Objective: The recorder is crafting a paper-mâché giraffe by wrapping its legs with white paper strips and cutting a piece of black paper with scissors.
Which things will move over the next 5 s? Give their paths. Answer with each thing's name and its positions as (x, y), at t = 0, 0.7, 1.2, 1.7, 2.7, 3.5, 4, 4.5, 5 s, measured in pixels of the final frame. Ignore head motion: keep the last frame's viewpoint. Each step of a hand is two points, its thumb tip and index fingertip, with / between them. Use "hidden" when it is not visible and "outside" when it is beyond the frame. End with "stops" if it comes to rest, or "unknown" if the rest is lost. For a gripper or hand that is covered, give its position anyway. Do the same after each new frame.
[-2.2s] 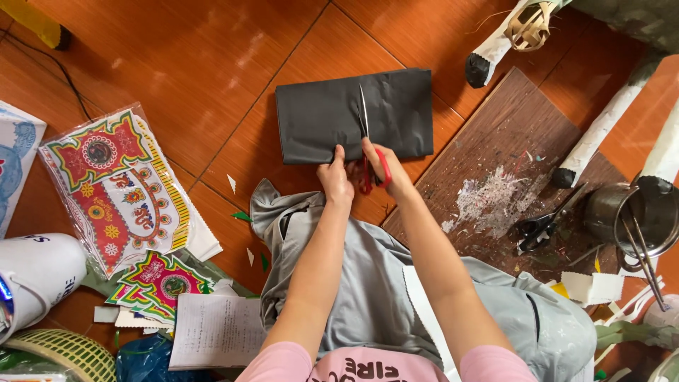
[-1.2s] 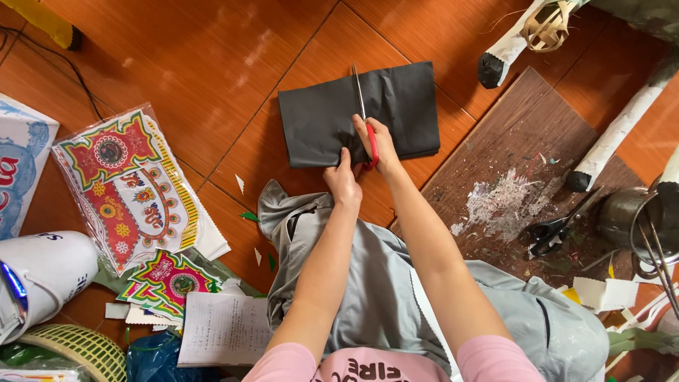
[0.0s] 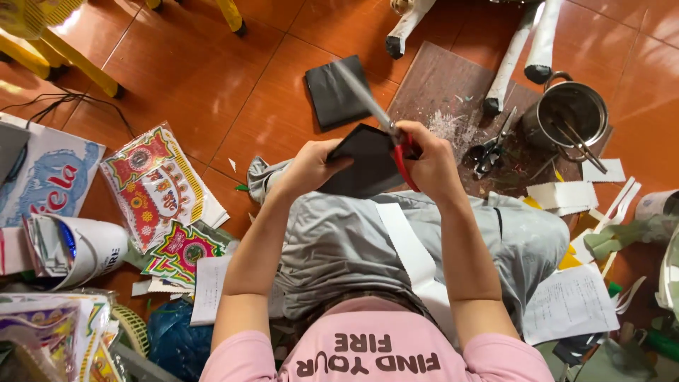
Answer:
red-handled scissors: (390, 132) (379, 221) (386, 210) (379, 208) (385, 196) (397, 254) (401, 256) (389, 243) (374, 212)
stack of black paper: (363, 164) (275, 99) (304, 123) (315, 142) (340, 216) (308, 193) (312, 201) (317, 210) (338, 213)
left hand: (351, 166)/(355, 142) (253, 127)/(261, 116) (271, 142)/(269, 134) (281, 148)/(280, 137) (327, 202)/(332, 191) (281, 186)/(277, 173) (284, 192)/(286, 181) (303, 195)/(310, 183) (330, 199)/(334, 187)
right hand: (398, 148)/(398, 129) (406, 248)/(364, 233) (418, 219)/(368, 223) (405, 221)/(360, 217) (359, 199)/(367, 168) (421, 295)/(390, 261) (414, 282)/(390, 262) (394, 263)/(382, 255) (383, 229)/(363, 213)

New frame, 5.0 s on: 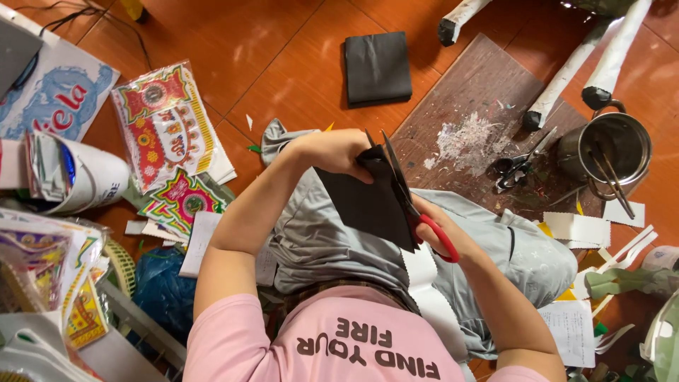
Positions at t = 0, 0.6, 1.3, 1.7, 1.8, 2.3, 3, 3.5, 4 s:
red-handled scissors: (411, 207) (457, 142) (402, 122) (413, 119) (433, 148) (501, 184) (461, 199) stops
stack of black paper: (371, 199) (379, 96) (371, 79) (387, 79) (389, 84) (447, 142) (615, 268) outside outside
stack of black paper: (378, 68) (378, 68) (378, 68) (394, 84) (399, 86) (475, 144) (624, 271) outside outside
paper-mâché giraffe: (594, 11) (594, 11) (594, 11) (594, 11) (594, 11) (594, 11) (594, 11) (594, 11) (544, 10)
left hand: (366, 183)/(372, 171) (365, 84)/(365, 82) (356, 84)/(333, 80) (374, 86)/(361, 78) (375, 91)/(365, 78) (414, 138)/(421, 112) (438, 154)/(449, 139) (438, 84)/(439, 80) (413, 1)/(420, 15)
right hand: (419, 227)/(396, 205) (446, 142)/(441, 144) (393, 128)/(410, 132) (407, 126)/(421, 129) (434, 138)/(447, 138) (483, 192)/(486, 200) (598, 309)/(592, 311) outside outside/(585, 364)

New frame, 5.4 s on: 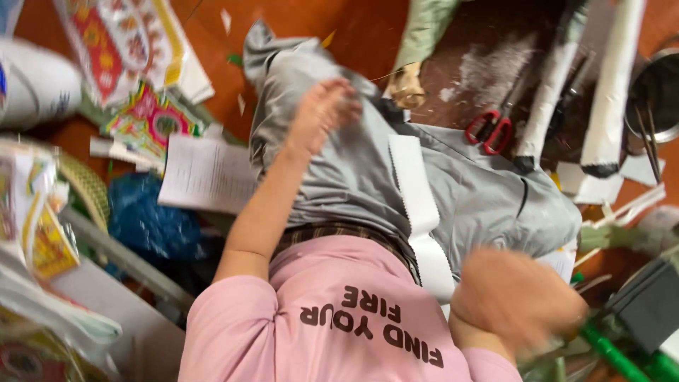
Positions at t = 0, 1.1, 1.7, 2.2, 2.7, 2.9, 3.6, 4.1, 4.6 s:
handwritten white paper sheet: hidden hidden (541, 257) (575, 304) (499, 235) (477, 227) (487, 232) (484, 234) (480, 209)
left hand: (333, 87)/(337, 81) (168, 147)/(158, 144) (352, 63)/(366, 58) (392, 127)/(395, 138) (486, 224)/(501, 216) (483, 221)/(496, 211) (504, 220)/(508, 213) (502, 228)/(507, 222) (485, 206)/(491, 203)
right hand: (454, 300)/(462, 293) (586, 218)/(581, 233) (546, 268)/(547, 264) (551, 306)/(555, 306) (507, 276)/(529, 270) (631, 321)/(634, 321) (638, 326)/(637, 334) outside outside

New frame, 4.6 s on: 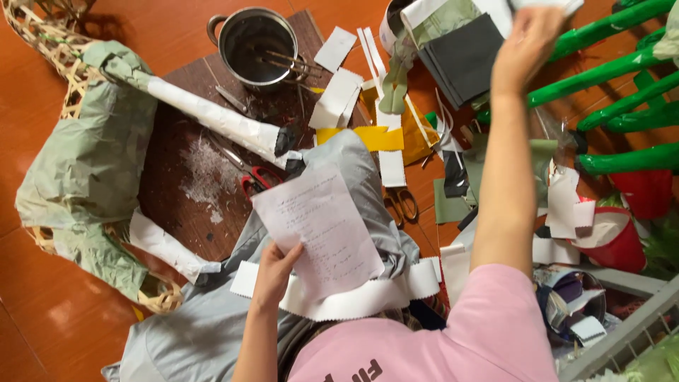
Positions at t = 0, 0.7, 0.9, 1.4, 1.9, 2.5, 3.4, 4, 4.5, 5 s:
handwritten white paper sheet: (318, 231) (320, 235) (319, 232) (315, 232) (316, 233) (316, 235) (395, 329) (322, 256) (314, 262) (277, 291)
single black paper sheet: hidden (488, 52) (481, 52) (494, 67) (489, 71) (457, 120) (382, 289) (390, 255) (357, 238) hidden
left hand: (300, 247)/(302, 236) (295, 236)/(297, 225) (299, 237)/(302, 228) (295, 239)/(299, 231) (295, 241)/(299, 231) (300, 256)/(303, 244) (357, 323)/(366, 311) (297, 280)/(302, 268) (285, 276)/(294, 267) (250, 304)/(231, 299)
right hand: (515, 22)/(519, 23) (467, 73)/(474, 73) (471, 75)/(478, 74) (460, 94)/(455, 74) (459, 120)/(447, 79) (451, 152)/(448, 107) (412, 330)/(382, 257) (375, 259)/(368, 260) (342, 266)/(331, 237) (281, 284)/(263, 253)

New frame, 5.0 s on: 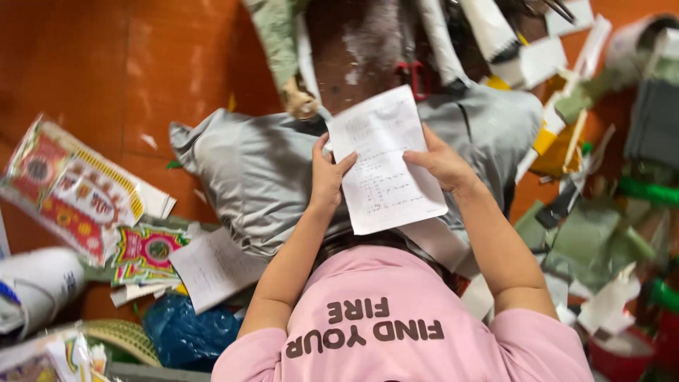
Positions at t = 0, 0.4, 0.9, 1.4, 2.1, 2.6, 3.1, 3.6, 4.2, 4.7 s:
handwritten white paper sheet: (385, 159) (310, 145) (300, 132) (255, 103) (263, 88) (277, 71) (292, 60) (322, 79) (328, 78) (308, 72)
single black paper sheet: hidden hidden hidden (270, 136) (292, 104) (300, 101) (309, 103) (323, 105) (328, 103) (309, 100)
left hand: (353, 152)/(338, 137) (280, 150)/(291, 143) (265, 134)/(278, 124) (240, 130)/(275, 114) (283, 109)/(291, 101) (282, 92)/(284, 81) (286, 83)/(288, 67) (291, 83)/(292, 67) (296, 82)/(296, 68) (300, 87)/(299, 71)
right hand: (403, 154)/(401, 120) (317, 128)/(313, 98) (311, 123)/(296, 65) (281, 127)/(277, 115) (277, 88)/(290, 80) (274, 72)/(285, 68) (277, 67)/(299, 76) (349, 38)/(345, 46) (315, 100)/(311, 93) (309, 75)/(314, 67)

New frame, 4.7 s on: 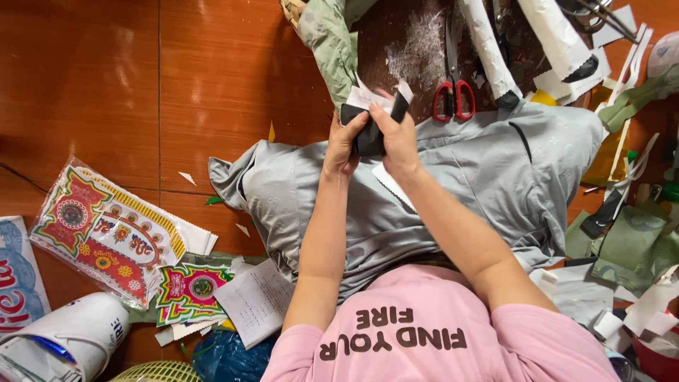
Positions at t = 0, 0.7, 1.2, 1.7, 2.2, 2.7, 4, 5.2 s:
paper-mâché giraffe: (329, 21) (329, 21) (329, 21) (329, 21) (329, 21) (329, 21) outside outside
handwritten white paper sheet: (371, 99) hidden hidden (354, 92) (350, 90) (351, 91) (348, 97) (354, 92)
single black paper sheet: (371, 127) (367, 127) (365, 125) (356, 126) (355, 127) (356, 128) (349, 134) (353, 128)
white paper strip: hidden hidden hidden hidden hidden hidden (460, 167) outside
left hand: (364, 115)/(357, 95) (358, 111)/(366, 96) (363, 113)/(362, 94) (358, 111)/(358, 87) (353, 110)/(355, 88) (352, 111)/(356, 98) (344, 114)/(353, 118) (354, 113)/(361, 110)
right hand: (376, 104)/(376, 92) (332, 89)/(354, 31) (317, 71)/(336, 12) (349, 153)/(373, 98) (374, 156)/(366, 93) (375, 154)/(348, 97) (486, 160)/(485, 154) outside

